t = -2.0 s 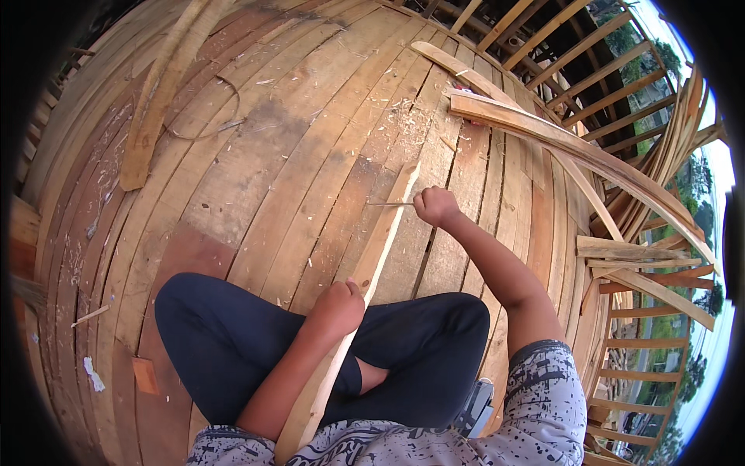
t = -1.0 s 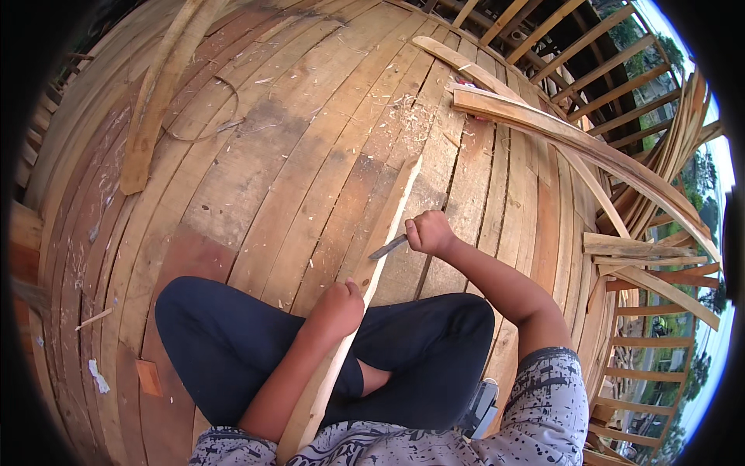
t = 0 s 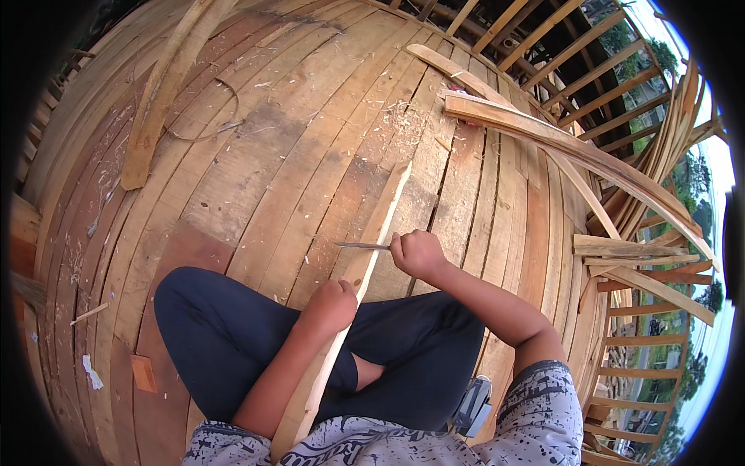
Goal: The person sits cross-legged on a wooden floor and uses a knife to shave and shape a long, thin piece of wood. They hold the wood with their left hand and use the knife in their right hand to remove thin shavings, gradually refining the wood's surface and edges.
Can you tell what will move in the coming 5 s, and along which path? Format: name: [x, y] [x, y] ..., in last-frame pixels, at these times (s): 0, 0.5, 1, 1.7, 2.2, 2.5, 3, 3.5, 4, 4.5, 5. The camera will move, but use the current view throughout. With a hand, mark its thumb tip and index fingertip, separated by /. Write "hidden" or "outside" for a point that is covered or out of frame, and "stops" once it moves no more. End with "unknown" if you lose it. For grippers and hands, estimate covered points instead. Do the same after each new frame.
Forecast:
long thin wooden stick: [353, 287] [353, 284] [352, 288] [359, 284] [354, 283] [361, 279] [354, 280] [352, 267] [358, 295] [331, 292] [331, 275]
knife: [375, 247] [393, 200] [457, 162] [402, 204] [407, 208] [411, 200] [409, 195] [401, 221] [429, 214] [422, 221] [343, 226]
left hand: [346, 279]/[342, 301] [347, 274]/[342, 295] [344, 288]/[339, 295] [350, 279]/[343, 302] [348, 278]/[342, 303] [347, 275]/[344, 300] [350, 273]/[343, 300] [357, 281]/[367, 284] [340, 323]/[351, 331] [313, 301]/[317, 321] [326, 278]/[336, 295]
right hand: [397, 236]/[409, 250] [413, 193]/[422, 205] [454, 160]/[459, 177] [418, 196]/[425, 211] [422, 201]/[431, 218] [417, 195]/[426, 211] [423, 189]/[429, 207] [404, 186]/[390, 204] [414, 202]/[400, 204] [433, 199]/[414, 202] [367, 239]/[364, 251]

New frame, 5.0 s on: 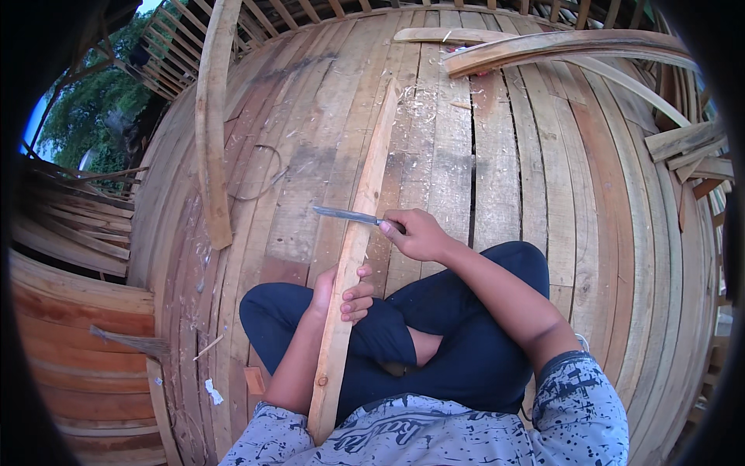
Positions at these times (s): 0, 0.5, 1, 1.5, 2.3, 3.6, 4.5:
long thin wooden stick: [352, 259] [372, 265] [375, 267] [366, 264] [358, 242] stops
knife: [362, 218] [400, 185] [421, 167] [369, 199] [358, 248] [345, 249] [341, 239]
left hand: [350, 262]/[358, 274] [372, 276]/[376, 285] [376, 274]/[380, 284] [356, 252]/[374, 270] [357, 251]/[360, 259] [356, 248]/[362, 255] [361, 248]/[365, 255]
right hand: [383, 220]/[393, 232] [407, 198]/[422, 213] [439, 173]/[451, 188] [383, 200]/[398, 203] [379, 220]/[398, 232] [371, 226]/[391, 239] [364, 224]/[384, 237]

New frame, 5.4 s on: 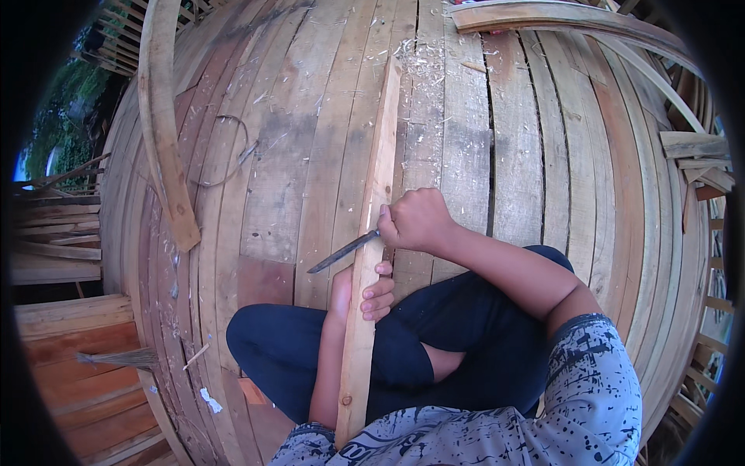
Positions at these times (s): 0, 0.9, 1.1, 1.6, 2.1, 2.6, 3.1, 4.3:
long thin wooden stick: [369, 247] [365, 249] [366, 248] [368, 245] [374, 244] [379, 250] [377, 252] [382, 257]
knife: [355, 243] [345, 248] [357, 205] [367, 184] [381, 178] [386, 174] [389, 167] [390, 151]
left hand: [367, 258]/[376, 271] [362, 259]/[372, 276] [364, 257]/[375, 273] [366, 258]/[377, 273] [367, 262]/[378, 278] [374, 266]/[386, 281] [373, 266]/[385, 281] [383, 261]/[394, 277]
right hand: [380, 217]/[407, 229] [377, 219]/[400, 232] [377, 216]/[400, 228] [394, 171]/[412, 188] [398, 161]/[416, 177] [399, 161]/[417, 177] [403, 160]/[420, 175] [415, 152]/[430, 168]

